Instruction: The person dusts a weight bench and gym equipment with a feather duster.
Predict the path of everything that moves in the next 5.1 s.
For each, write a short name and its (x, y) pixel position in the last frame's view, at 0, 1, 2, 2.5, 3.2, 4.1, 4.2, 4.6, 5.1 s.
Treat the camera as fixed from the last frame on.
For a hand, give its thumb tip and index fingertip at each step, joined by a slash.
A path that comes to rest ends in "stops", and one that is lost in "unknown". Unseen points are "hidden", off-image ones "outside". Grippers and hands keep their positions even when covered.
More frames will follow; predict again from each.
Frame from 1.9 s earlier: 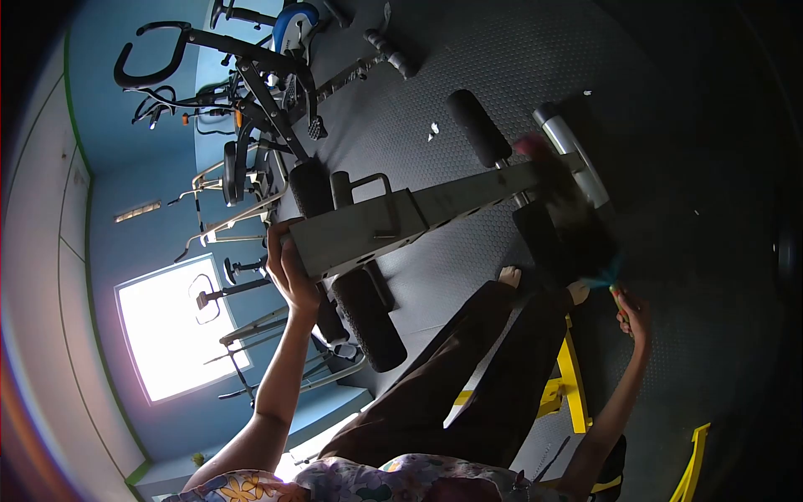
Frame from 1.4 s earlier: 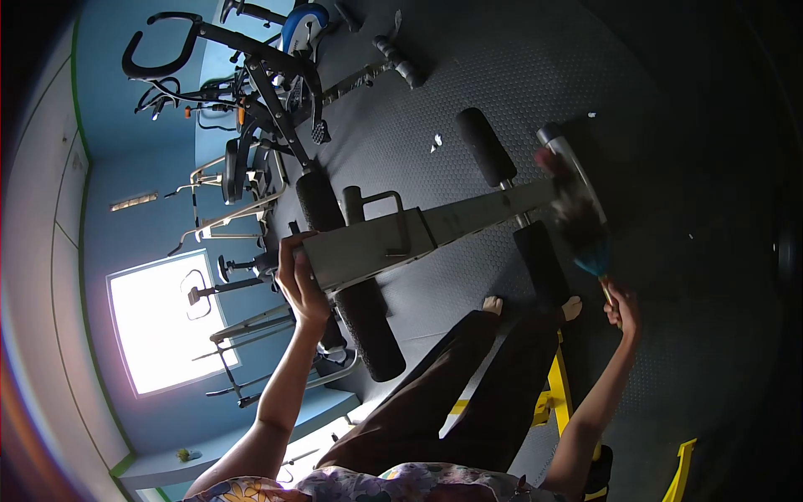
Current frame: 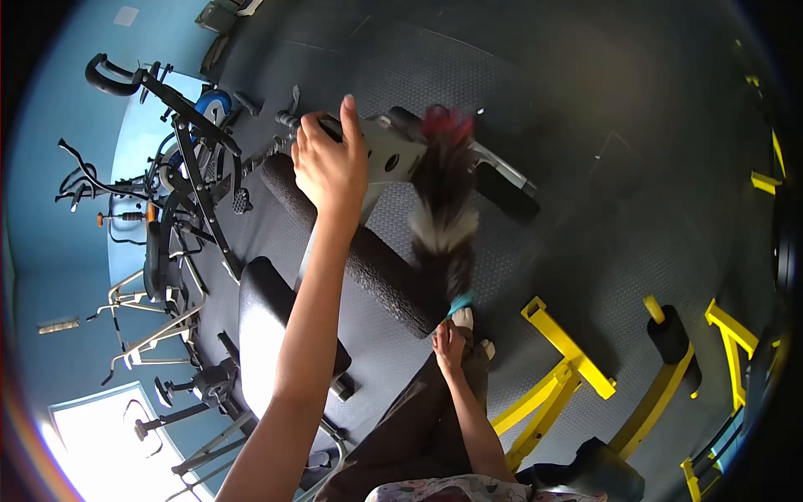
feather duster: (447, 238) (398, 225) (461, 228) (458, 214) (472, 220) (463, 218) (451, 221) (538, 255) (469, 242)
left hand: (351, 101)/(324, 123) (333, 97)/(295, 100) (328, 102)/(313, 106) (333, 114)/(309, 112) (375, 306)/(362, 303) (453, 170)/(422, 155) (453, 170)/(422, 156) (452, 171)/(418, 156) (404, 282)/(394, 272)
right hand: (434, 328)/(435, 328) (380, 302)/(386, 293) (441, 270)/(432, 273) (445, 248)/(438, 253) (455, 253)/(448, 259) (453, 257)/(446, 261) (448, 259)/(441, 262) (491, 280)/(478, 277) (474, 294)/(467, 301)

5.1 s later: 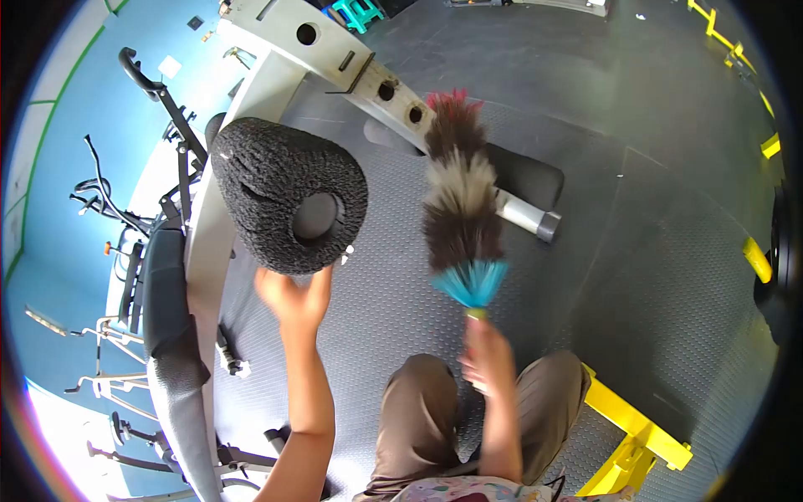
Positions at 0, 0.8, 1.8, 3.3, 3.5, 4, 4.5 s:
feather duster: (463, 228) (451, 227) (306, 396) (261, 403) (249, 440) (255, 443) (243, 464)
left hand: (328, 250)/(310, 226) (219, 186)/(203, 191) (238, 341)/(226, 320) (200, 440)/(145, 384) (205, 461)/(158, 411) (210, 460)/(164, 414) (210, 461)/(162, 426)
right hand: (483, 322)/(472, 341) (583, 304)/(587, 250) (423, 442)/(419, 401) (298, 471)/(294, 453) (285, 482)/(285, 467) (290, 499)/(286, 486) outside

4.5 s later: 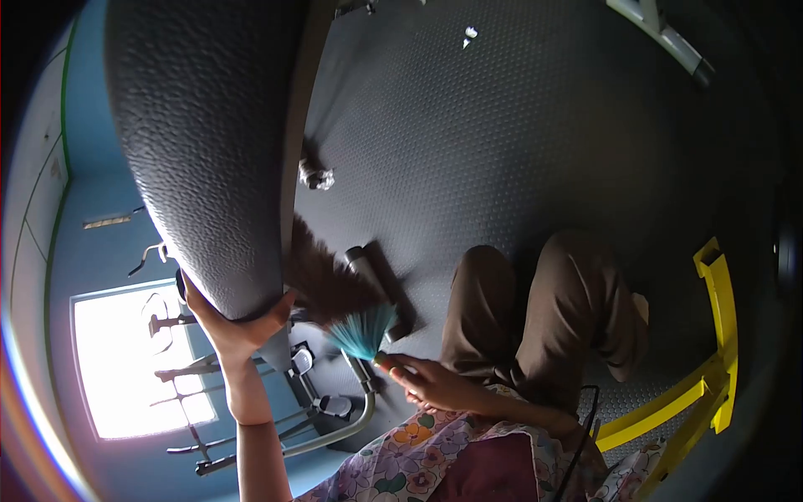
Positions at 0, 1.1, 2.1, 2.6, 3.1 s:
left hand: (279, 298)/(196, 248) (175, 237)/(174, 210) unknown

